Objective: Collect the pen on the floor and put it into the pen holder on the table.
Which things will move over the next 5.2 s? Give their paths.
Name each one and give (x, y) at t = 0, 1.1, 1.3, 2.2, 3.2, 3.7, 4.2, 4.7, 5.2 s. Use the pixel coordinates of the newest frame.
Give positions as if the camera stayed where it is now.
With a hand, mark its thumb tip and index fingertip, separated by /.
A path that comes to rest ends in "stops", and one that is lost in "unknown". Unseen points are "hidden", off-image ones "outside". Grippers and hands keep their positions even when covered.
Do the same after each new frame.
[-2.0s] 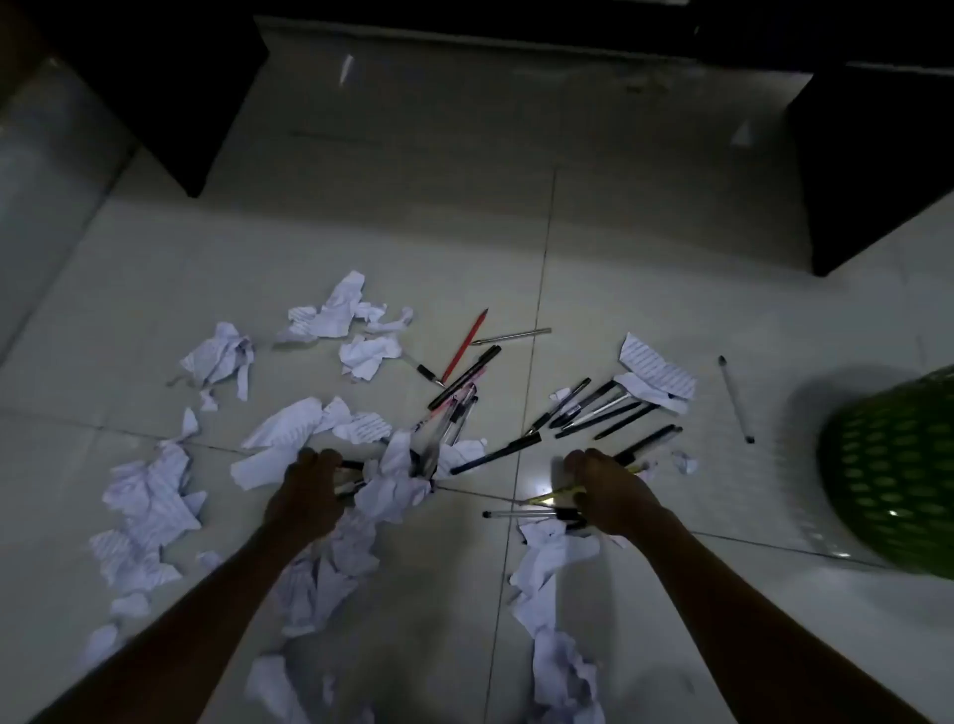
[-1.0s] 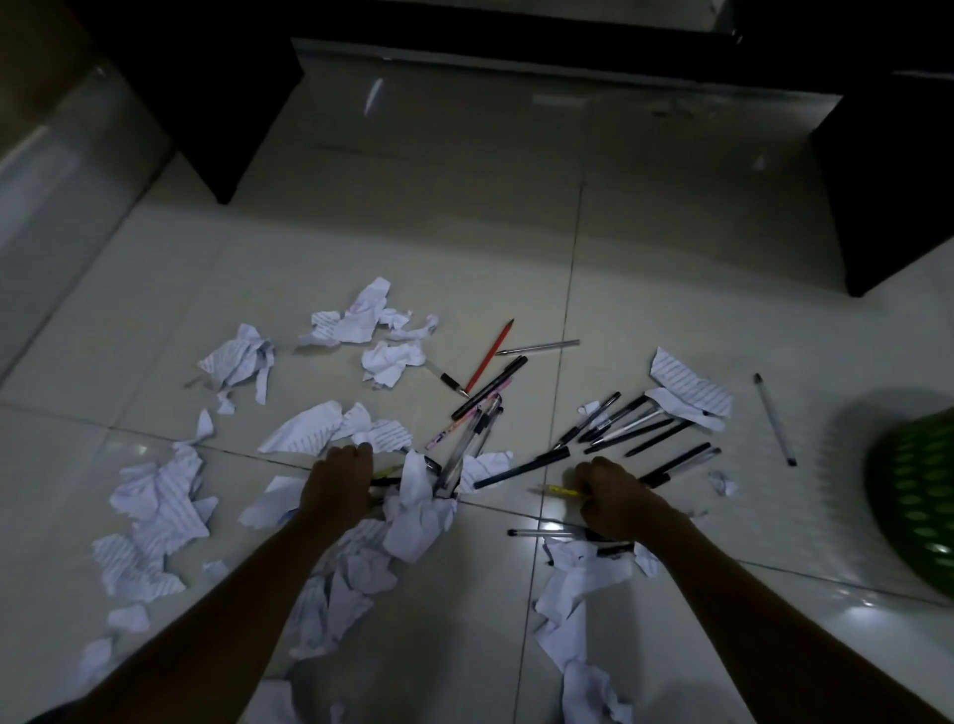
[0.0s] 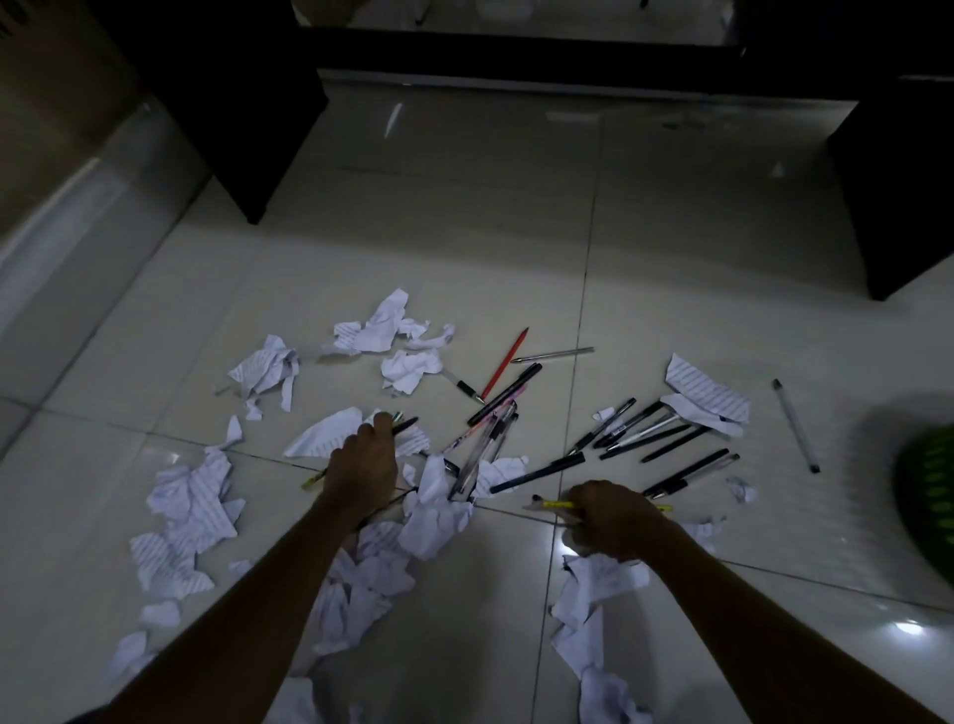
bunch of pens with yellow pencil and red pen: (596, 508) (567, 470) (565, 468) (426, 530) (471, 461) (527, 434) (546, 429) (583, 399) (527, 362)
bunch of black, blue and white-red pens: (362, 451) (369, 494) (346, 461) (298, 630) (304, 666) (269, 586) (309, 543) (406, 434) (443, 375)
crumpled white paper piece: (434, 517) (434, 517) (434, 517) (386, 566) (440, 495) (463, 497) stops
large crumpled lined paper: (349, 611) (349, 611) (349, 611) (348, 618) (317, 577) (287, 530) (278, 530) stops
left hand: (384, 452)/(382, 433) (384, 499)/(376, 496) (365, 450)/(364, 450) (359, 624)/(299, 620) (333, 693)/(317, 648) (296, 555)/(303, 567) (341, 511)/(343, 525) (414, 418)/(416, 431) (459, 369)/(457, 379)
right hand: (571, 532)/(574, 523) (538, 482)/(534, 458) (539, 480)/(535, 455) (391, 586)/(385, 518) (470, 467)/(462, 457) (513, 442)/(523, 434) (533, 436)/(543, 442) (568, 398)/(574, 410) (507, 379)/(480, 360)

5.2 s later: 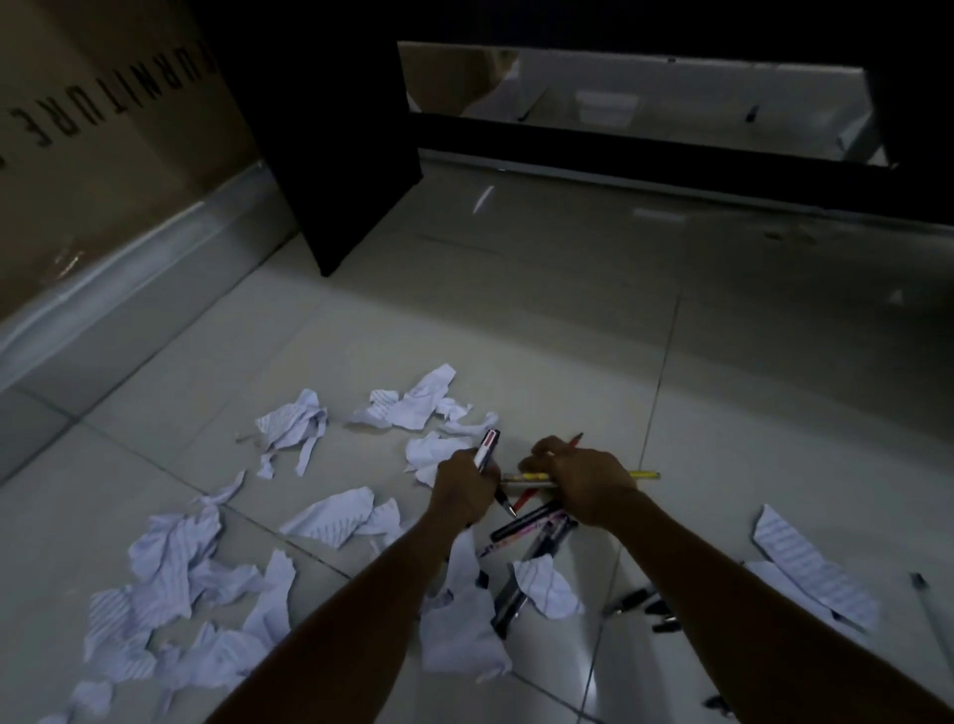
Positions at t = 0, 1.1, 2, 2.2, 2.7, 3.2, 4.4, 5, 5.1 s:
bunch of pens with yellow pencil and red pen: (574, 476) (629, 473) (683, 514) (656, 524) (671, 508) hidden hidden hidden hidden
bunch of black, blue and white-red pens: (474, 470) (500, 504) (514, 515) (506, 510) (496, 494) hidden hidden hidden hidden
left hand: (494, 467)/(489, 479) (538, 527)/(517, 512) (532, 527)/(519, 476) (536, 515)/(528, 530) (545, 488)/(541, 492) unknown
right hand: (547, 492)/(519, 462) (597, 470)/(597, 451) (657, 485)/(658, 513) (632, 505)/(631, 523) (612, 445)/(634, 491) unknown

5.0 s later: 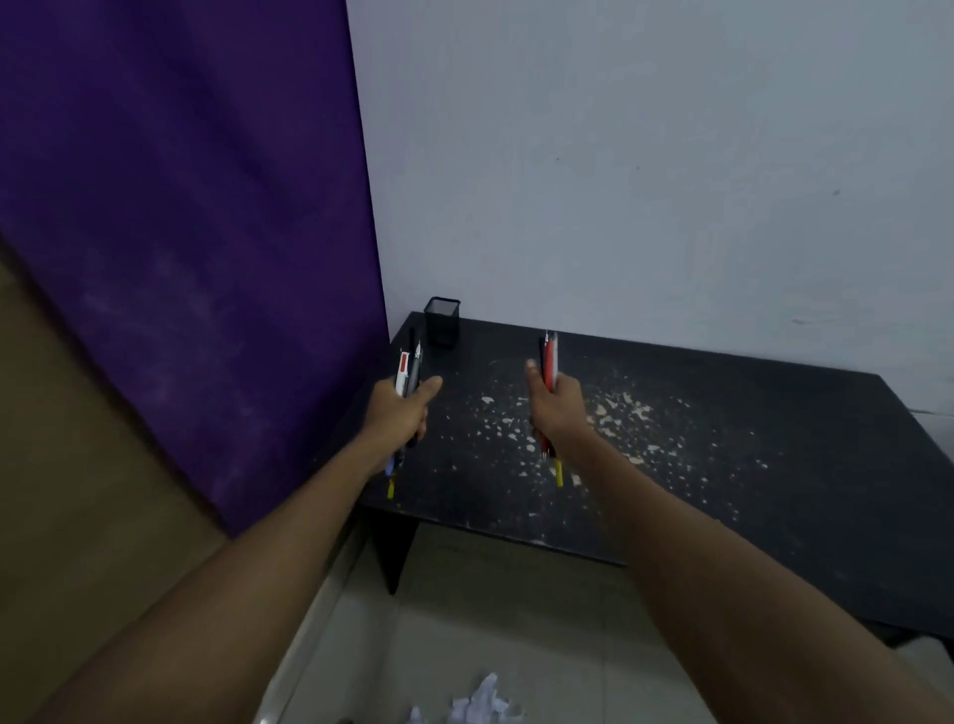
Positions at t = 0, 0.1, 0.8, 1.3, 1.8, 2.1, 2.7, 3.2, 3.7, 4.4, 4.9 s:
bunch of pens with yellow pencil and red pen: (552, 400) (530, 375) (477, 308) (478, 278) (470, 279) (464, 280) (465, 299) (453, 307) stops
bunch of black, blue and white-red pens: (402, 403) (387, 371) (375, 285) (404, 259) (418, 263) (424, 265) (435, 288) (438, 303) stops
left hand: (437, 378)/(426, 396) (417, 350)/(406, 366) (393, 261)/(378, 275) (417, 237)/(412, 249) (430, 240)/(430, 251) (435, 241)/(436, 254) (444, 265)/(446, 278) (440, 261)/(447, 273) (434, 263)/(441, 272) (437, 267)/(430, 256) (433, 312)/(435, 300)
right hand: (529, 362)/(536, 395) (507, 338)/(514, 369) (459, 274)/(458, 292) (468, 247)/(467, 261) (462, 249)/(460, 261) (457, 250)/(451, 263) (450, 269)/(444, 284) (454, 265)/(444, 279) (457, 265)/(449, 283) (457, 266)/(474, 269) (452, 315)/(478, 316)

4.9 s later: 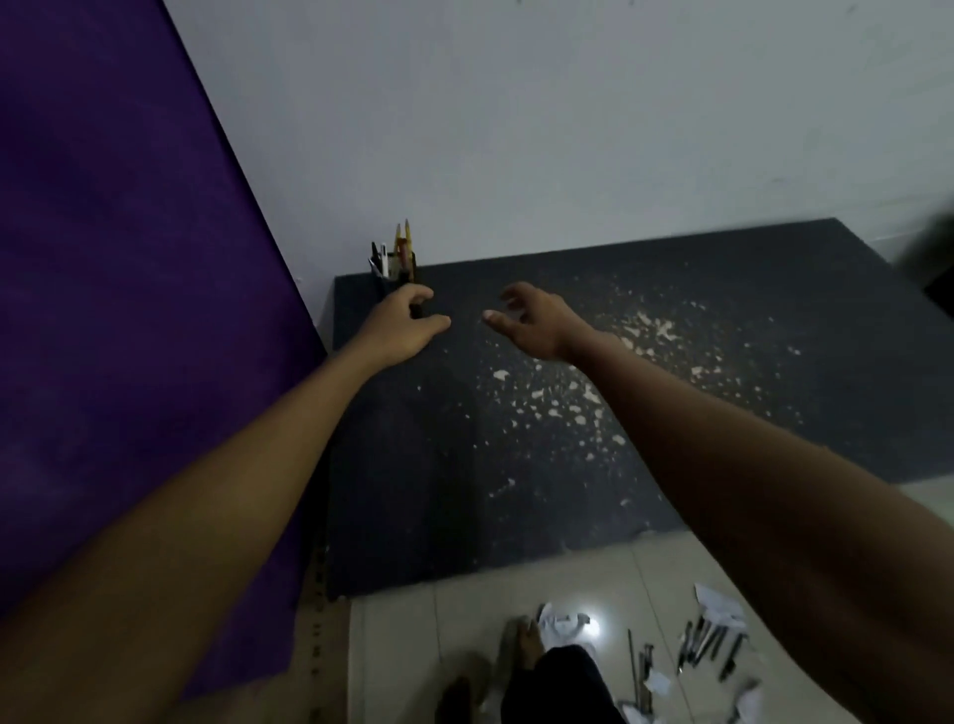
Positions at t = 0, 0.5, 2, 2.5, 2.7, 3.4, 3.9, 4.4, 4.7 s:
left hand: (451, 316)/(434, 291) (564, 438)/(549, 417) outside outside outside outside (630, 701)/(618, 694) (624, 702)/(602, 706) (627, 722)/(610, 706)
right hand: (483, 314)/(504, 297) (632, 443)/(638, 406) outside outside outside (777, 696)/(771, 681) (740, 714)/(733, 699) outside/(741, 722) outside/(738, 723)

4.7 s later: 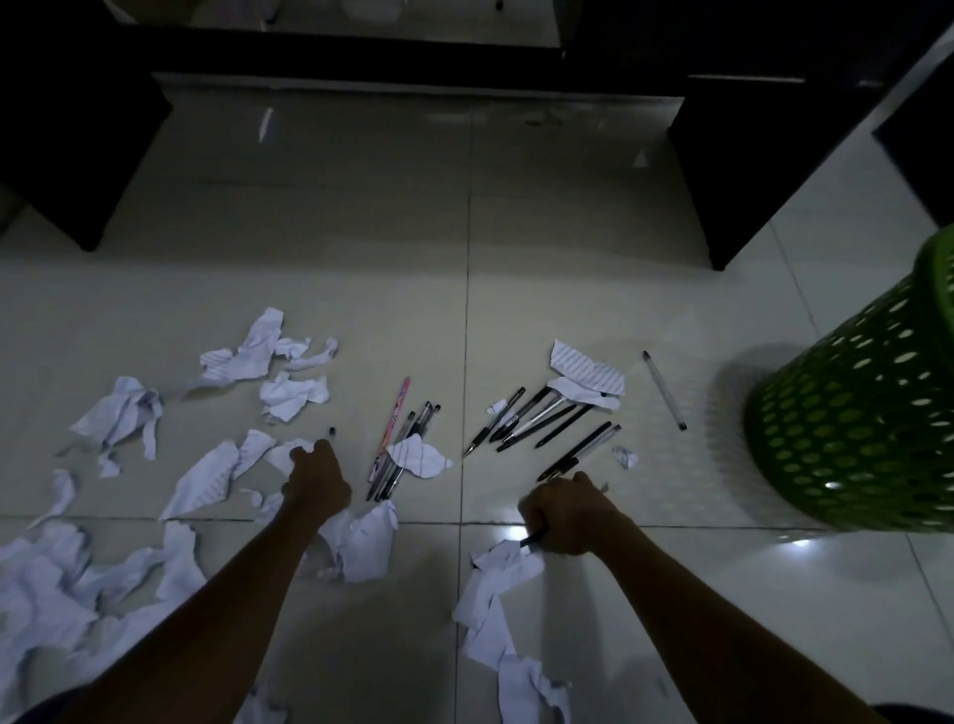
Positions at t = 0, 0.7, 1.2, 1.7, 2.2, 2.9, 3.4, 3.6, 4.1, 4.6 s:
bunch of clear pens with a pink pen: (401, 445) (401, 445) (405, 446) (401, 448) (399, 443) (402, 447) (404, 457) (411, 455) (447, 421) (487, 426)
torn lined paper strip: (587, 369) (587, 369) (587, 369) (587, 369) (587, 369) (559, 352) (570, 355) (554, 342) (541, 341) (541, 341)
left hand: (335, 487)/(321, 462) (369, 434)/(363, 436) (416, 448)/(386, 437) (410, 463)/(390, 442) (400, 467)/(386, 451) (400, 456)/(387, 454) (426, 472)/(399, 463) (419, 470)/(403, 468) (455, 428)/(443, 430) (522, 439)/(482, 432)
right hand: (532, 541)/(541, 527) (543, 509)/(503, 473) (588, 422)/(628, 431) (565, 440)/(608, 427) (554, 439)/(581, 433) (581, 407)/(590, 414) (531, 399)/(562, 412) (526, 404)/(550, 412) (520, 426)/(541, 426) (525, 417)/(538, 434)

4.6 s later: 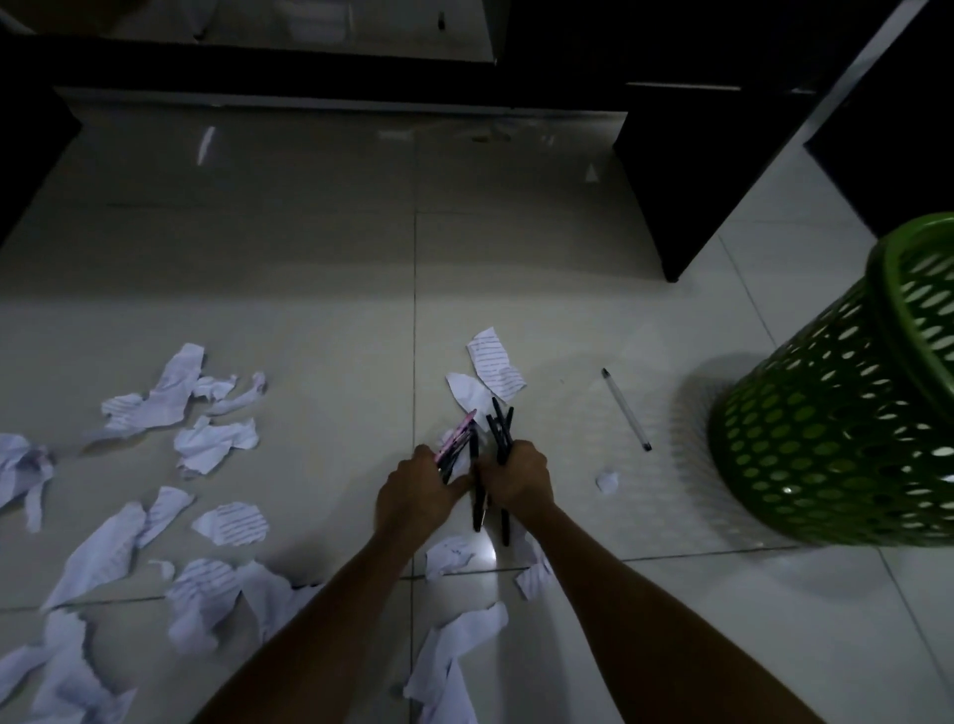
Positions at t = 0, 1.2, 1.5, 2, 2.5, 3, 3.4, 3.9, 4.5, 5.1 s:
bunch of clear pens with a pink pen: (441, 461) (439, 445) (455, 445) (476, 456) (429, 485) outside hidden hidden hidden hidden
bunch of black pens: (502, 463) (635, 390) (626, 415) (560, 442) (543, 434) (541, 234) hidden hidden hidden hidden
left hand: (479, 474)/(436, 467) (459, 445)/(442, 480) (470, 452)/(455, 458) (489, 473)/(466, 466) (456, 503)/(449, 508) outside unknown
right hand: (482, 449)/(497, 466) (610, 397)/(628, 392) (612, 422)/(625, 418) (533, 419)/(538, 445) (505, 418)/(506, 423) (414, 192)/(469, 272) unknown

